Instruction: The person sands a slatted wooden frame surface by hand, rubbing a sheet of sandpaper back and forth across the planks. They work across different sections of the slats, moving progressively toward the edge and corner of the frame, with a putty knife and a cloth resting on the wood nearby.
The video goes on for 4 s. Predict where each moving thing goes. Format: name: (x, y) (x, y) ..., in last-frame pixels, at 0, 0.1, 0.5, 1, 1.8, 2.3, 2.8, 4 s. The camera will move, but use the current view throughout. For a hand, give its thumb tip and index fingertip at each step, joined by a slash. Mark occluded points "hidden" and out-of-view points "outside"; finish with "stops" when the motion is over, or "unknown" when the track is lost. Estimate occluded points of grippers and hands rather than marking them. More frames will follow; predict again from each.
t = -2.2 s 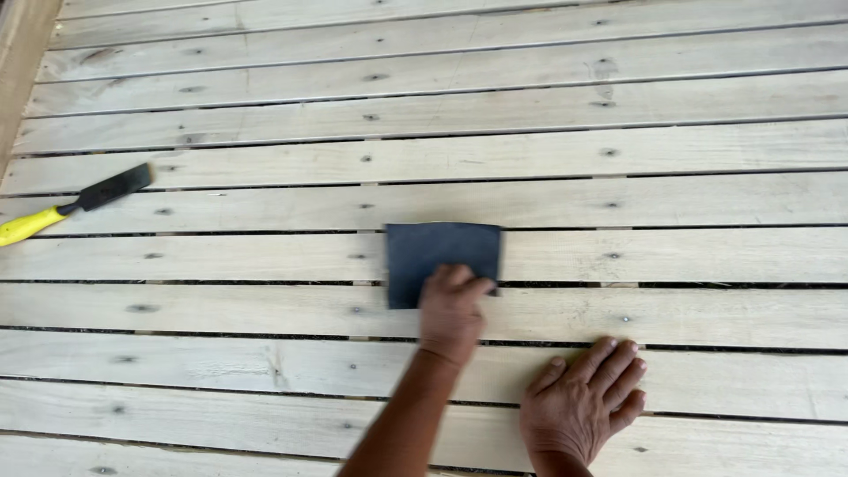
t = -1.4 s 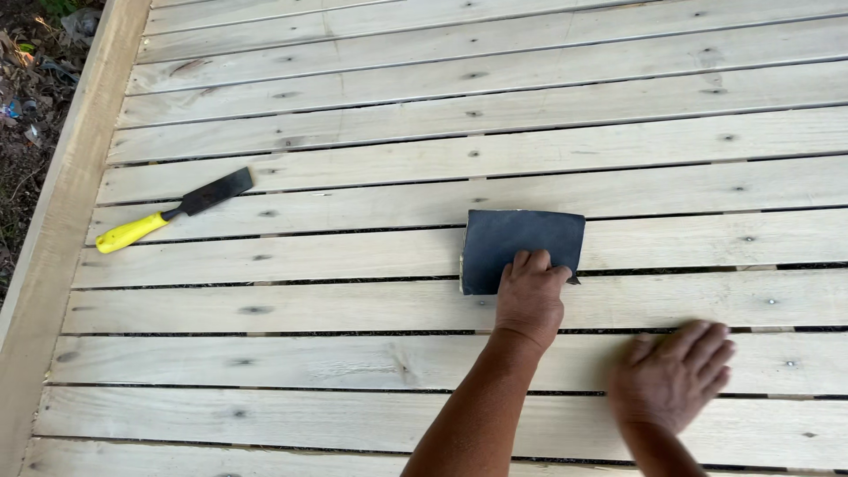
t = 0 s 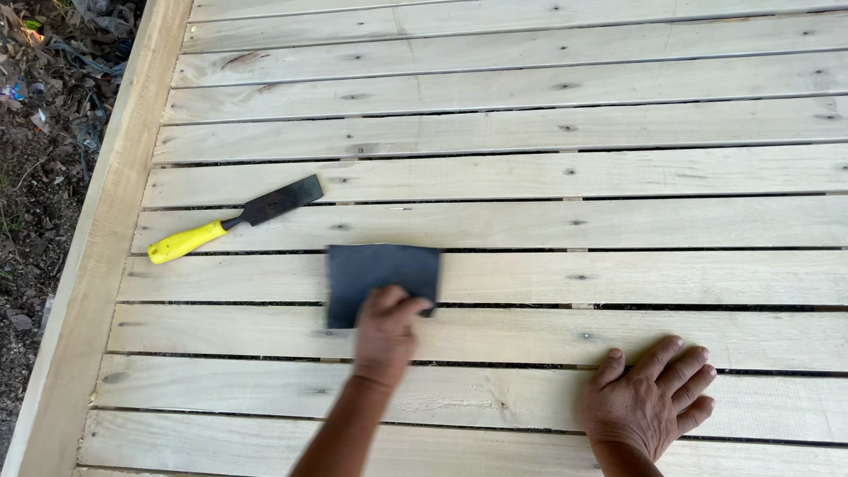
dark gray sandpaper sheet: (382, 282) (312, 284) (386, 281) (506, 278) (415, 281) (370, 279) (187, 288) (167, 338)
left hand: (403, 314)/(424, 308) (336, 312)/(357, 304) (411, 309)/(431, 309) (528, 321)/(549, 313) (436, 319)/(455, 309) (390, 317)/(405, 309) (214, 317)/(229, 307) (193, 370)/(210, 354)
right hand: (615, 348)/(686, 340) (615, 350)/(685, 341) (614, 350)/(685, 342) (615, 352)/(686, 343) (618, 356)/(675, 341) (460, 372)/(514, 349) (456, 370)/(507, 344) (455, 369)/(506, 343)

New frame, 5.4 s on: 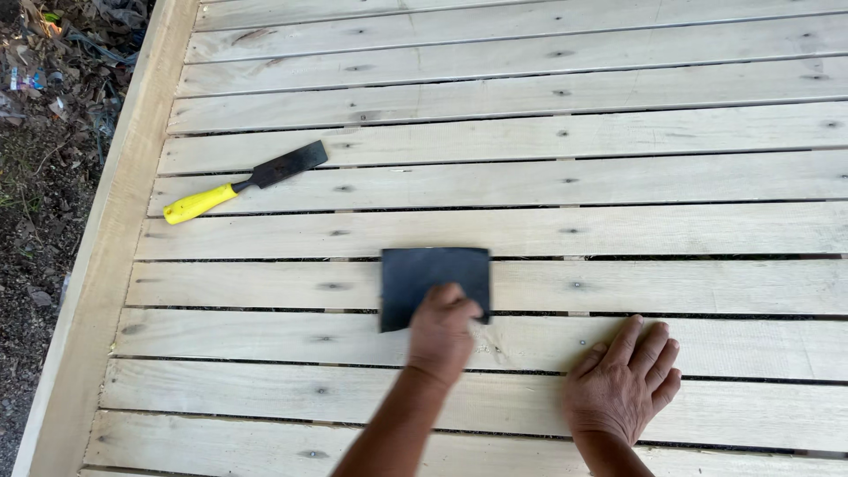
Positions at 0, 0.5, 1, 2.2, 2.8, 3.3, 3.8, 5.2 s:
dark gray sandpaper sheet: (435, 286) (439, 284) (452, 285) (343, 323) (274, 351) (225, 359) (199, 402) (174, 471)
left hand: (458, 317)/(474, 318) (465, 310)/(482, 316) (478, 314)/(495, 318) (400, 318)/(380, 280) (327, 329)/(310, 295) (274, 343)/(258, 312) (241, 403)/(243, 361) (211, 460)/(207, 413)
right hand: (601, 341)/(644, 316) (601, 342)/(644, 318) (604, 341)/(647, 316) (602, 342)/(645, 318) (595, 343)/(641, 317) (591, 348)/(638, 319) (510, 368)/(569, 347) (339, 375)/(388, 342)

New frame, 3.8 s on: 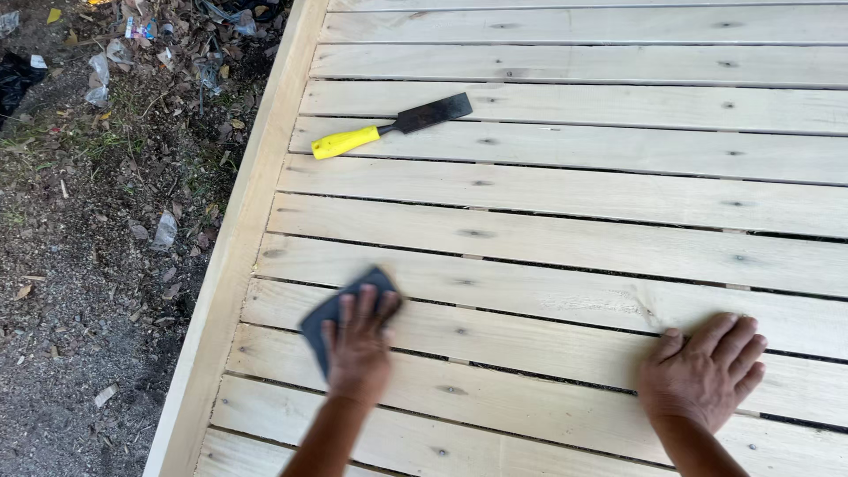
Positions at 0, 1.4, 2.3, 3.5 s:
dark gray sandpaper sheet: (350, 322) (318, 384) (346, 340) (353, 325)
left hand: (386, 330)/(390, 291) (353, 379)/(347, 337) (316, 411)/(261, 375) (276, 375)/(246, 349)
right hand: (675, 327)/(742, 313) (490, 313)/(543, 288) (339, 409)/(329, 355) (325, 350)/(318, 345)

